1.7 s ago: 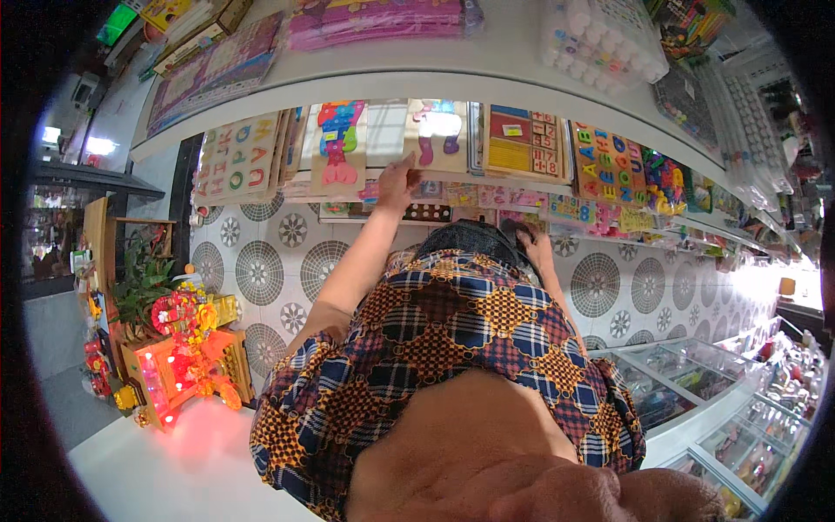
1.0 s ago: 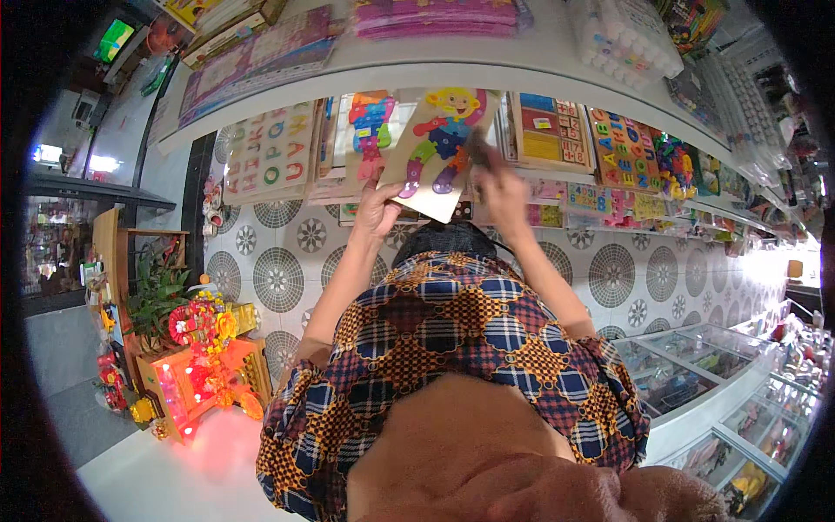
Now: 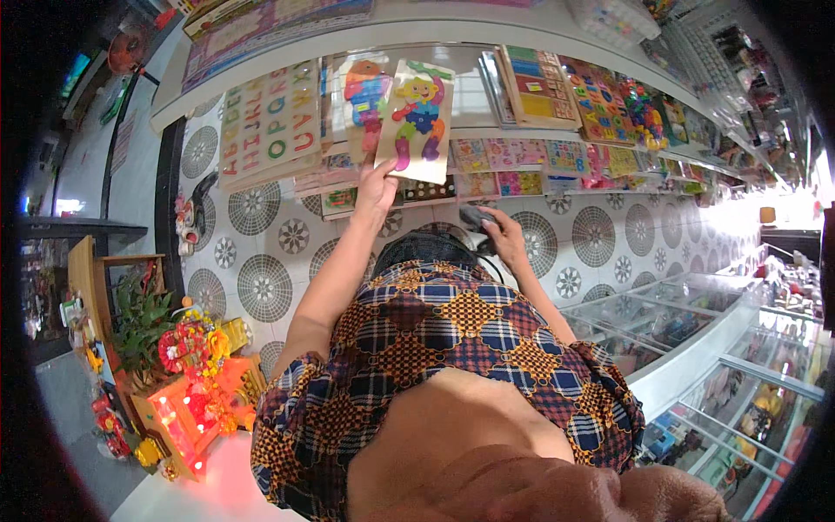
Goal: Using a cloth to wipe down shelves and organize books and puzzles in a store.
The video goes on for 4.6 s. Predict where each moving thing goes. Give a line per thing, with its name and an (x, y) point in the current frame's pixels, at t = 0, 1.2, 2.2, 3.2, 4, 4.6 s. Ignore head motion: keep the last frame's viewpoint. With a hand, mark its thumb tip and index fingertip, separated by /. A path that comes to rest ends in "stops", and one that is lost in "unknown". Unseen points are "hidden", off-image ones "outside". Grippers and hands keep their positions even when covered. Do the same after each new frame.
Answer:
dark gray cloth: (478, 222) (477, 200) (484, 201) (476, 197) (431, 217) (460, 221)
wooden monkey puzzle: (417, 117) (394, 119) hidden hidden hidden hidden
wooden pink and blue bear puzzle: (365, 102) (365, 102) (376, 127) (425, 114) stops
wooden alphabet puzzle board: (269, 125) (269, 125) (269, 125) (269, 125) (243, 143) (266, 128)
left hand: (395, 158)/(386, 139) (376, 164)/(368, 164) (379, 158)/(371, 146) (387, 164)/(378, 163) (250, 174)/(248, 169) (275, 142)/(269, 132)
right hand: (484, 224)/(481, 210) (483, 201)/(480, 192) (487, 199)/(485, 188) (473, 195)/(472, 187) (430, 216)/(427, 209) (456, 220)/(454, 211)

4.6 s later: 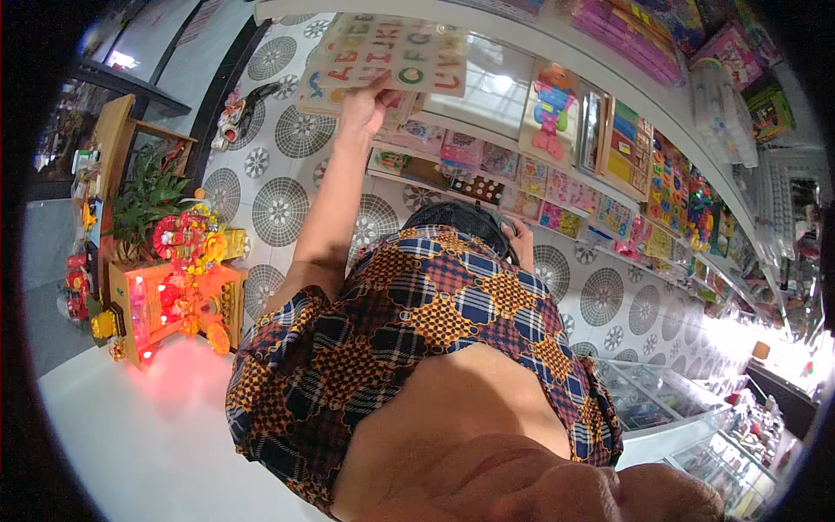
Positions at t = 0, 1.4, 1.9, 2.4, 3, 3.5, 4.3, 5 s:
dark gray cloth: (506, 227) (533, 213) hidden hidden (502, 232) hidden hidden hidden
wooden alphabet puzzle board: (395, 56) (447, 91) (457, 89) (457, 89) (457, 89) hidden hidden hidden
wooden sea animal puzzle board: (317, 78) (317, 78) (317, 78) (317, 78) (382, 54) (473, 93) (438, 96) (462, 87)
left hand: (386, 75)/(383, 64) (434, 115)/(437, 117) (448, 119)/(448, 118) (342, 124)/(347, 123) (363, 74)/(358, 65) (458, 118)/(450, 108) (421, 123)/(422, 127) (324, 122)/(328, 122)
right hand: (503, 224)/(504, 216) (525, 212)/(525, 205) (517, 223)/(519, 215) (495, 223)/(496, 216) (497, 228)/(497, 221) (522, 227)/(522, 222) (524, 221)/(525, 217) (503, 222)/(504, 217)

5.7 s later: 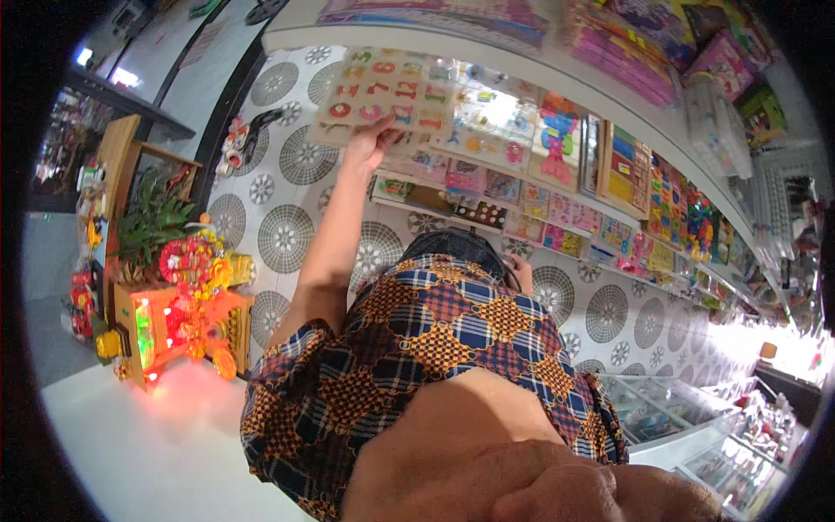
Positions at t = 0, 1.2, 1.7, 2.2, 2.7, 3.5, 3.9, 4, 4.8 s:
wooden 0-20 number puzzle board: (389, 93) (434, 114) (451, 118) (451, 118) (451, 118) hidden hidden hidden hidden
wooden people figures puzzle board: hidden (326, 111) (326, 111) (370, 107) (447, 116) (439, 116) (444, 117) (444, 117) hidden
wooden people figures puzzle board: hidden hidden hidden hidden (337, 110) (337, 110) (328, 111) (324, 113) (443, 109)
left hand: (388, 119)/(387, 111) (428, 143)/(427, 137) (341, 161)/(347, 163) (351, 133)/(355, 138) (435, 135)/(439, 135) (422, 151)/(425, 164) (309, 151)/(318, 150) (308, 147)/(314, 147) (448, 138)/(449, 136)
right hand: (502, 261)/(503, 255) (526, 261)/(529, 255) (526, 254)/(527, 251) (504, 248)/(505, 242) (511, 257)/(513, 252) (538, 272)/(539, 269) (530, 263)/(532, 260) (527, 259)/(528, 258) (537, 265)/(536, 263)

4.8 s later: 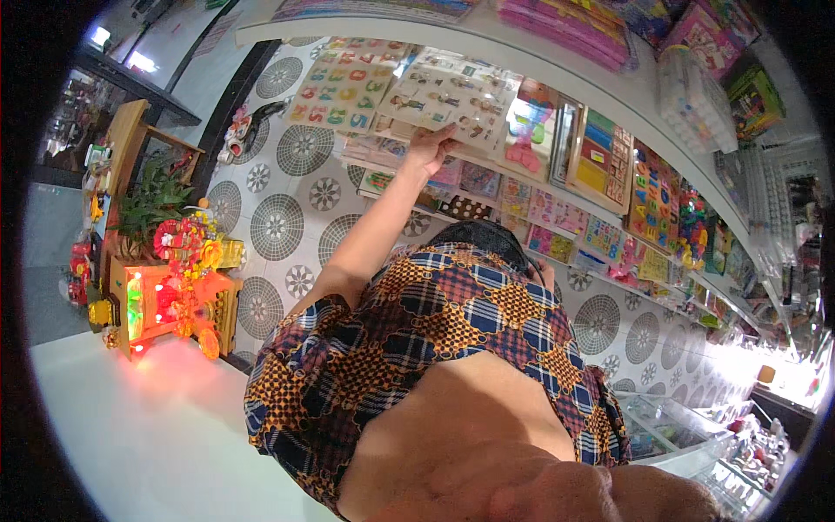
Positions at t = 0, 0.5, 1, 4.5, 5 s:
wooden numbers and math symbols puzzle board: (344, 85) (344, 85) (344, 85) (463, 95) (444, 91)
left hand: (452, 123)/(454, 121) (439, 126)/(440, 141) (328, 119)/(336, 123) (455, 108)/(460, 103) (437, 108)/(437, 106)
right hand: (532, 264)/(532, 263) (528, 276)/(525, 277) (509, 253)/(510, 252) unknown

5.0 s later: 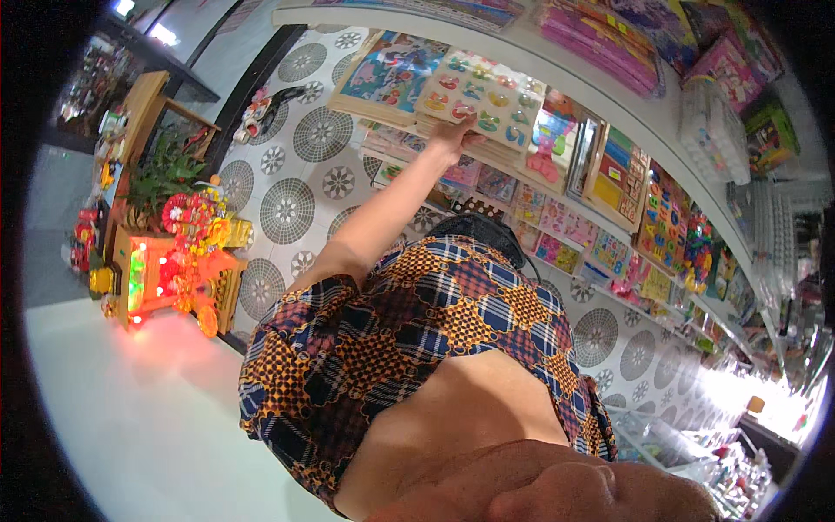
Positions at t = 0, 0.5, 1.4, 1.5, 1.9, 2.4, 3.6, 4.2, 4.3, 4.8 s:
dark gray cloth: hidden hidden (524, 114) (522, 125) (454, 79) (519, 99) (502, 162) (499, 173) (492, 176) (493, 199)
wooden numbers and math symbols puzzle board: (483, 100) (588, 168) stops
blue cartoon jigsaw puzzle board: (393, 72) (393, 72) (393, 72) (393, 72) (393, 72) (393, 72) (459, 88) (450, 88) (437, 86) (431, 91)
left hand: (475, 116)/(474, 114) (403, 118)/(405, 119) (468, 132)/(441, 112) (468, 134)/(444, 114) (446, 132)/(428, 115) (453, 136)/(436, 107) (434, 136)/(431, 123) (405, 112)/(406, 111) (406, 114)/(408, 112) (374, 126)/(386, 117)

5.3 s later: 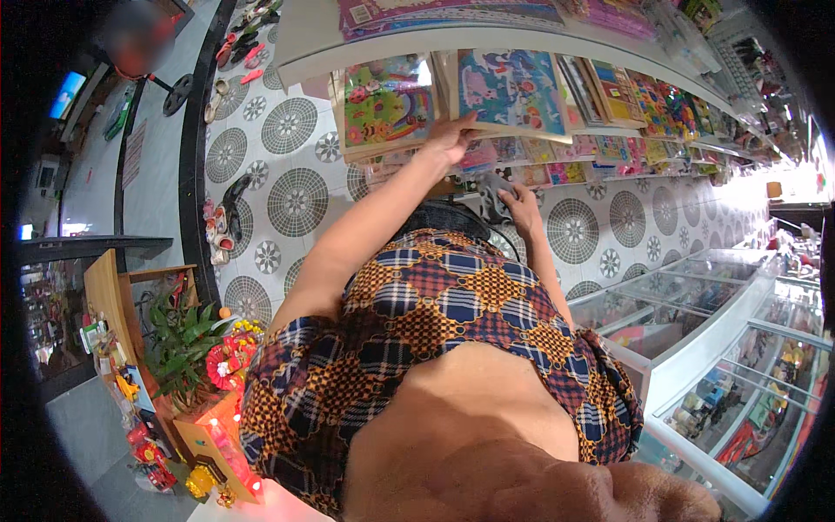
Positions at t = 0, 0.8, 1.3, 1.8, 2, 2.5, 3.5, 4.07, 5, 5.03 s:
dark gray cloth: (494, 196) (514, 193) (501, 200) (522, 150) (426, 151) (502, 98) (531, 211) (517, 204) (497, 220) (497, 220)
blue cartoon jigsaw puzzle board: (511, 90) (551, 88) (551, 88) (551, 88) (551, 88) (551, 88) hidden hidden hidden hidden
green ladybug and rainbow jigsaw puzzle board: (388, 102) (388, 102) (422, 96) (429, 124) (449, 130) (468, 131) (522, 89) (556, 99) stops
left hand: (470, 115)/(463, 110) (368, 129)/(349, 142) (390, 134)/(369, 144) (387, 177)/(386, 155) (397, 194)/(396, 168) (425, 193)/(422, 165) (490, 109)/(482, 91) (457, 115)/(441, 100) (413, 139)/(393, 137) (411, 141)/(389, 135)
right hand: (499, 193)/(499, 188) (520, 190)/(517, 185) (505, 194)/(504, 192) (521, 158)/(528, 144) (434, 175)/(434, 152) (494, 118)/(492, 95) (539, 218)/(539, 200) (526, 207)/(525, 191) (506, 221)/(503, 205) (505, 221)/(503, 205)

